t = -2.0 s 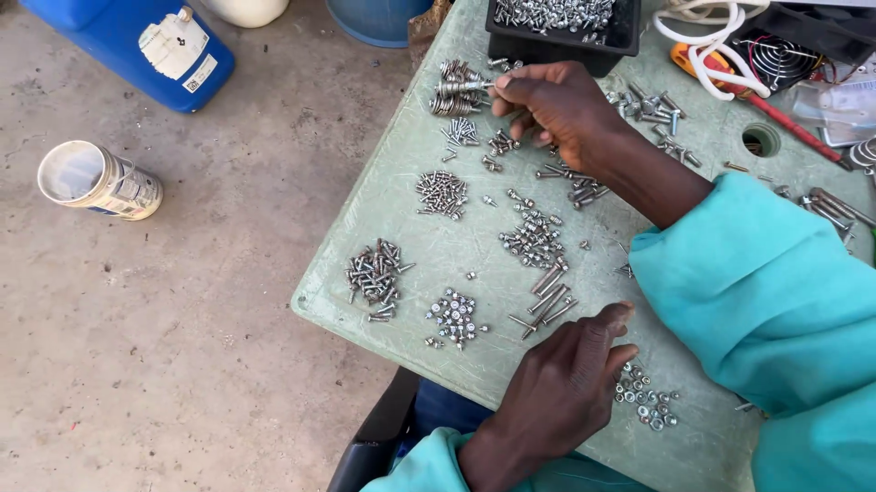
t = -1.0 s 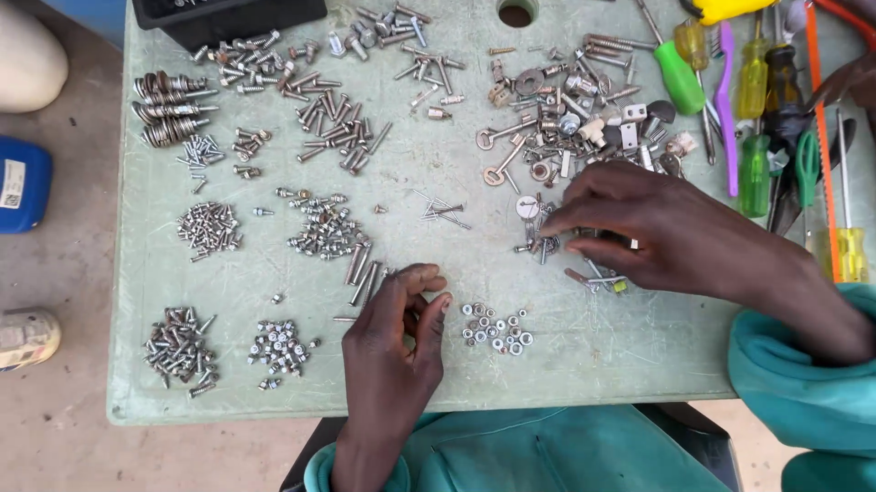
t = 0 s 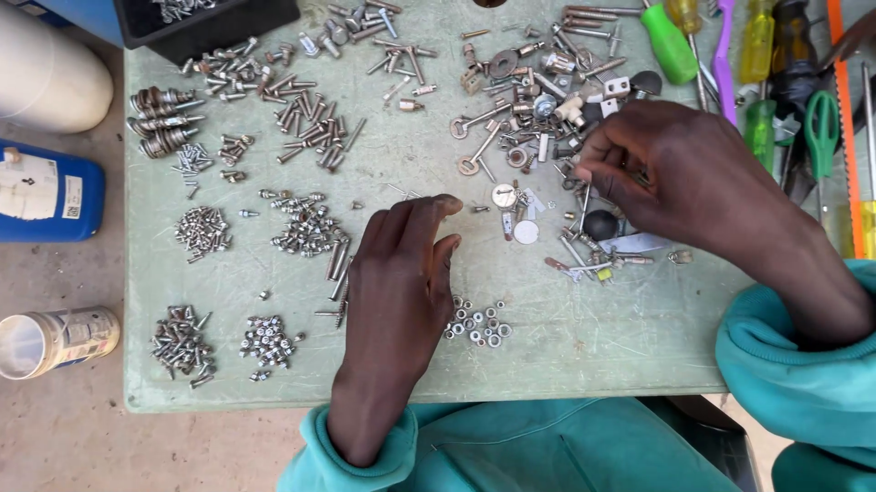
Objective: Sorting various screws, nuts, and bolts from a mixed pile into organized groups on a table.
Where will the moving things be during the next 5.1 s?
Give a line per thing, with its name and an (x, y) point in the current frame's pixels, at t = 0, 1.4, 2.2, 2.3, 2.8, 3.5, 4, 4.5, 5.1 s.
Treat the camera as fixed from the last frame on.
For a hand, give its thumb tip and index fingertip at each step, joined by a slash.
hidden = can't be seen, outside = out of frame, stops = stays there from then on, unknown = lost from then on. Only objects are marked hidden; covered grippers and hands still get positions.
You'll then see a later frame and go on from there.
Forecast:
left hand: (446, 239)/(456, 206) (504, 196)/(549, 160) (523, 210)/(540, 203) (516, 211)/(531, 207) (574, 199)/(556, 196) (563, 228)/(588, 191) (521, 227)/(503, 186) (500, 218)/(543, 221) (456, 265)/(481, 278)
right hand: (583, 175)/(592, 169) (642, 173)/(587, 162) (623, 169)/(601, 164) (602, 199)/(591, 179) (600, 198)/(595, 172) (629, 173)/(622, 168) (589, 204)/(603, 210) (548, 230)/(544, 226) (625, 258)/(599, 229)

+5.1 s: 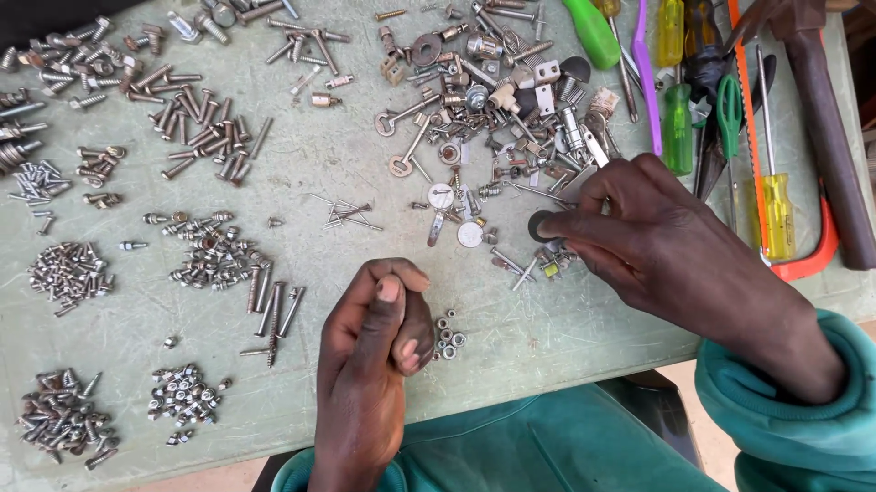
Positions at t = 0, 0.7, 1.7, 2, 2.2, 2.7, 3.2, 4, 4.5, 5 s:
few thin nails: hidden hidden (396, 274) (381, 289) (370, 300) (354, 289) (351, 285) (340, 278) (332, 215) (332, 215)
left hand: (396, 285)/(425, 294) (381, 313)/(417, 317) (341, 254)/(401, 242) (338, 257)/(372, 260) (344, 266)/(373, 250) (296, 267)/(343, 256) (279, 271)/(334, 251) (251, 268)/(325, 227) (208, 209)/(278, 157) (242, 244)/(269, 147)
right hand: (567, 251)/(540, 224) (550, 290)/(544, 266) (513, 178)/(497, 157) (499, 230)/(472, 217) (445, 215)/(428, 208) (453, 176)/(454, 178) (429, 199)/(453, 192) (369, 266)/(349, 239) (532, 153)/(533, 146) (587, 121)/(589, 112)

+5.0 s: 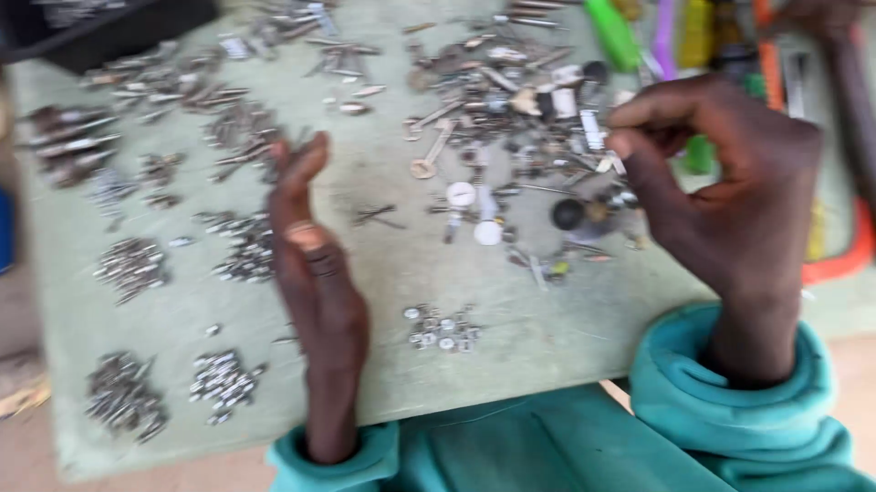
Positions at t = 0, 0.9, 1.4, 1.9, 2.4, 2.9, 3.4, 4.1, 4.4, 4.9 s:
screw with brown washers: hidden (602, 217) (609, 215) (620, 213) (629, 212) (601, 209) stops
dark flat metal strip: hidden (609, 233) (609, 233) (609, 233) (609, 233) (609, 233) (605, 236) (595, 288) stops
short flanged silver bolt: hidden hidden hidden hidden hidden hidden hidden (617, 249) (610, 282) (610, 282)
left hand: (306, 237)/(325, 156) (353, 277)/(342, 279) (289, 256)/(287, 226) (330, 234)/(326, 229) (500, 248)/(492, 201) (440, 310)/(426, 276) (436, 305)/(429, 278) (434, 310)/(428, 288) (438, 308)/(431, 284) (438, 306)/(431, 279)
right hand: (614, 126)/(616, 117) (636, 213)/(633, 198) (638, 218)/(636, 200) (641, 213)/(636, 209) (651, 216)/(642, 212) (636, 271)/(624, 255) (626, 243)/(622, 222) (644, 251)/(630, 228) (657, 262)/(638, 248) (616, 280)/(606, 242)

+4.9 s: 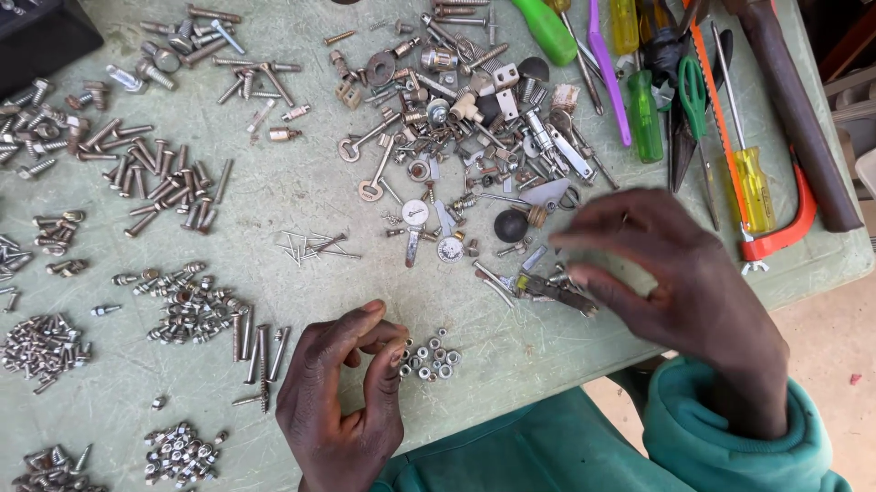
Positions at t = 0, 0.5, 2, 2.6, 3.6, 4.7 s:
left hand: (388, 337)/(376, 310) (380, 338)/(366, 313) (373, 345)/(363, 312) (371, 337)/(364, 306) (368, 335)/(366, 305) outside
right hand: (568, 279)/(554, 242) (579, 221)/(563, 197) (521, 145)/(494, 157) (486, 162)/(465, 151) (477, 150)/(481, 145) (474, 166)/(461, 141)

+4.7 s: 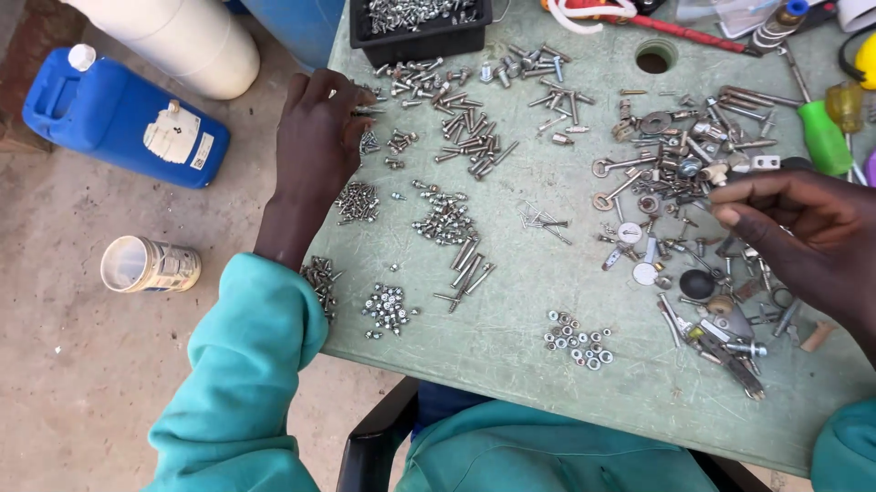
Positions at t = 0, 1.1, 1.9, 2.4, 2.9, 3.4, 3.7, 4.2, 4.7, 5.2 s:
slim silver machine screw: hidden (643, 267) (653, 278) (658, 273) (660, 284) (646, 284) (647, 301) (647, 304) (647, 306) (628, 289)
left hand: (364, 118)/(367, 101) (643, 266)/(637, 247) (617, 278)/(646, 258) (643, 277)/(648, 268) (633, 284)/(641, 278) (622, 294)/(633, 288) (638, 301)/(637, 306) (592, 340)/(638, 323) (618, 310)/(643, 309) (604, 316)/(638, 313)
right hand: (721, 212)/(720, 190) (691, 265)/(676, 254) (684, 263)/(663, 249) (675, 274)/(672, 264) (663, 297)/(652, 280) (669, 295)/(661, 277) (661, 307)/(648, 293) (662, 333)/(634, 312) (643, 322)/(646, 301) (672, 320)/(633, 302)

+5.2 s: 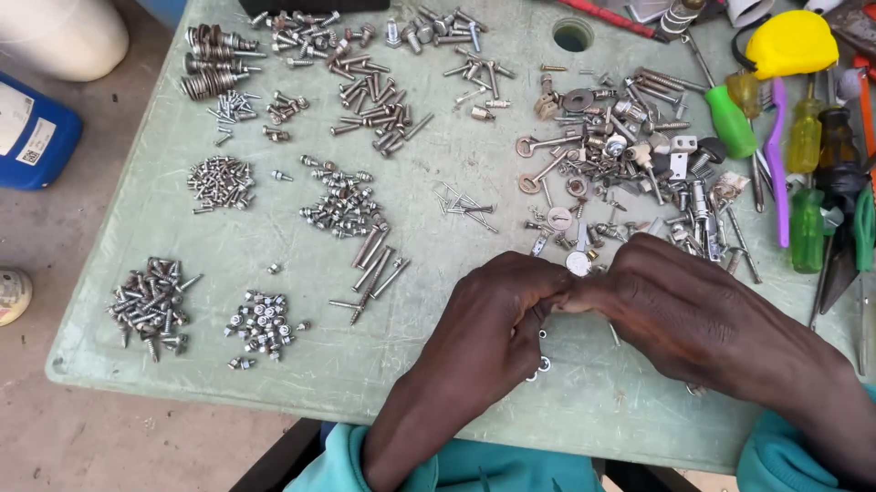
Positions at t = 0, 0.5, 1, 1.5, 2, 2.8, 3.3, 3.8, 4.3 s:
slim silver machine screw: (560, 279) (539, 258) (560, 278) (533, 252) (551, 266) (553, 275) (571, 288) (570, 289) (561, 283)
left hand: (533, 315)/(571, 308) (536, 263)/(562, 253) (560, 281)/(578, 276) (532, 254)/(548, 246) (544, 271)/(567, 260) (546, 279)/(553, 271) (553, 289)/(566, 280) (554, 289)/(560, 284) (546, 290)/(564, 262)
right hand: (609, 313)/(566, 294) (582, 299)/(554, 248) (626, 255)/(610, 223) (660, 237)/(640, 223) (629, 293)/(626, 292) (623, 297)/(630, 294) (602, 290)/(583, 276) (591, 284)/(565, 275) (586, 290)/(575, 273)

